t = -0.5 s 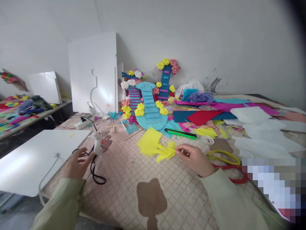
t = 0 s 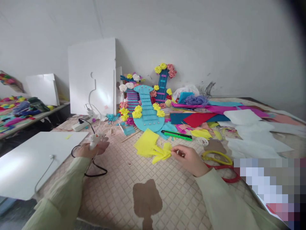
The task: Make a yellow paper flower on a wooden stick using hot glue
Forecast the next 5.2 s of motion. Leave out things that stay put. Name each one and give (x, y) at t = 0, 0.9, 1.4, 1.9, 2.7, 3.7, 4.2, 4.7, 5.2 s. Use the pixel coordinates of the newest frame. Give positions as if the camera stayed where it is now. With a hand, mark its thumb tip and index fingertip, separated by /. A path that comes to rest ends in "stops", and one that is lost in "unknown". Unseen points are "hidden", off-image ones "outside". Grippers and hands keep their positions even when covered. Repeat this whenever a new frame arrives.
white hot glue gun: (95, 141) (152, 177) (151, 177) (152, 176) (149, 175) (142, 171) (104, 137) (104, 140) (104, 140)
left hand: (99, 145)/(95, 151) (144, 176)/(149, 168) (143, 177)/(147, 169) (145, 175)/(147, 169) (142, 175)/(142, 173) (139, 172)/(142, 162) (111, 140)/(106, 143) (111, 152)/(95, 142) (161, 151)/(161, 146)

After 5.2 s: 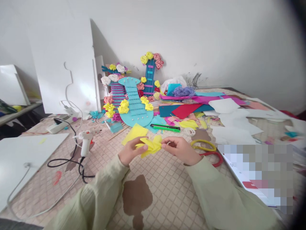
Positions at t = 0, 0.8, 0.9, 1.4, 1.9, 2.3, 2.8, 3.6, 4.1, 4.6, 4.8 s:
yellow paper flower piece: (151, 146) (149, 150) (149, 150) (146, 149) (146, 148) (146, 147) (146, 146) (147, 146) (147, 146) (142, 141) (151, 147)
thin wooden stick: (163, 144) (160, 147) (160, 148) (160, 148) (160, 148) (159, 147) (159, 147) (158, 147) (158, 147) (176, 139) (172, 141)
left hand: (148, 147)/(149, 141) (152, 152)/(152, 148) (152, 152)/(153, 148) (148, 151)/(151, 148) (147, 150)/(149, 146) (147, 150)/(148, 145) (146, 148)/(149, 144) (144, 150)/(148, 144) (148, 148)/(148, 145) (144, 141)/(143, 138) (151, 148)/(151, 142)
right hand: (163, 146)/(161, 147) (161, 149)/(159, 149) (161, 148)/(158, 148) (159, 148)/(156, 148) (159, 148)/(156, 147) (158, 149)/(156, 147) (158, 149)/(156, 147) (158, 148)/(156, 146) (158, 148)/(155, 149) (166, 142)/(166, 139) (162, 146)/(159, 144)

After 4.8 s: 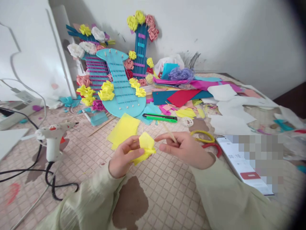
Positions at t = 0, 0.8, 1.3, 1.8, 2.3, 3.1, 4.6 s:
yellow paper flower piece: (145, 148) (148, 148) (143, 157) (144, 161) (145, 163) (145, 163) (149, 167)
thin wooden stick: (173, 139) (167, 141) (160, 143) (146, 151) (146, 150) (145, 151) (148, 157)
left hand: (145, 150)/(145, 140) (148, 149)/(146, 153) (148, 150)/(151, 153) (150, 154)/(153, 153) (151, 154)/(153, 156) (150, 153)/(153, 154) (148, 160)/(152, 159)
right hand: (160, 147)/(156, 143) (156, 149)/(161, 152) (154, 149)/(157, 151) (155, 151)/(149, 146) (155, 151)/(147, 148) (152, 152)/(147, 151) (150, 154)/(147, 151)

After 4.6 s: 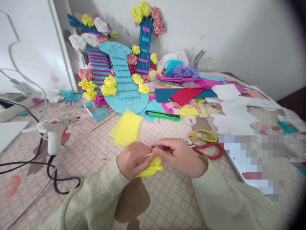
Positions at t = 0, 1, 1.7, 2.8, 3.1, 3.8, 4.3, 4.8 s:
yellow paper flower piece: (152, 164) (153, 159) (151, 159) (148, 159) (148, 158) (144, 152) (144, 150) (145, 149)
thin wooden stick: (151, 154) (164, 145) (155, 147) (155, 147) (154, 147) (156, 149) (157, 147) (156, 145)
left hand: (151, 157)/(155, 156) (156, 158)/(161, 151) (154, 151)/(158, 154) (151, 149)/(154, 151) (151, 149)/(153, 148) (148, 153)/(151, 144) (150, 151)/(151, 142) (150, 148)/(150, 145)
right hand: (154, 151)/(150, 148) (157, 144)/(157, 142) (154, 148)/(155, 142) (157, 148)/(155, 149) (158, 146)/(155, 150) (155, 149)/(153, 149) stops

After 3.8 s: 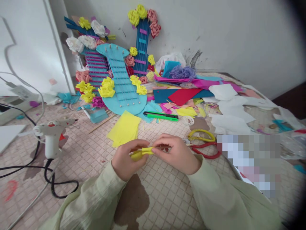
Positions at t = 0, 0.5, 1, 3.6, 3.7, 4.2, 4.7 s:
white hot glue gun: (52, 135) (52, 135) (52, 135) (82, 209) (112, 206) (126, 192) (128, 190)
yellow paper flower piece: (143, 153) (142, 151) (143, 150) (135, 147) (137, 146) (134, 148) (135, 148)
thin wooden stick: (154, 150) (155, 148) (154, 146) (151, 141) (151, 141) (150, 143) (149, 143)
left hand: (146, 154)/(149, 145) (148, 152)/(149, 143) (148, 149)/(148, 146) (76, 207)/(82, 183) (98, 205)/(106, 186) (108, 193)/(116, 183) (110, 192)/(117, 182)
right hand: (154, 150)/(151, 149) (154, 149)/(152, 149) (153, 148)/(152, 148) (151, 144)/(148, 146) stops

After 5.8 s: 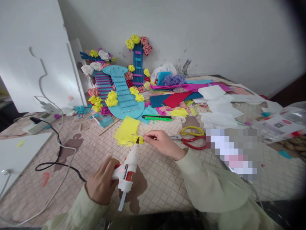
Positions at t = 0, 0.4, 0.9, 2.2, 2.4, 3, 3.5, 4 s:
white hot glue gun: (127, 170) (125, 169) (127, 171) (76, 139) stops
left hand: (117, 173)/(119, 169) (115, 173)/(117, 170) (117, 172)/(120, 171) (81, 144)/(74, 145) (71, 158)/(54, 146) (132, 146)/(134, 141) (134, 145)/(133, 140) (133, 143)/(132, 137)

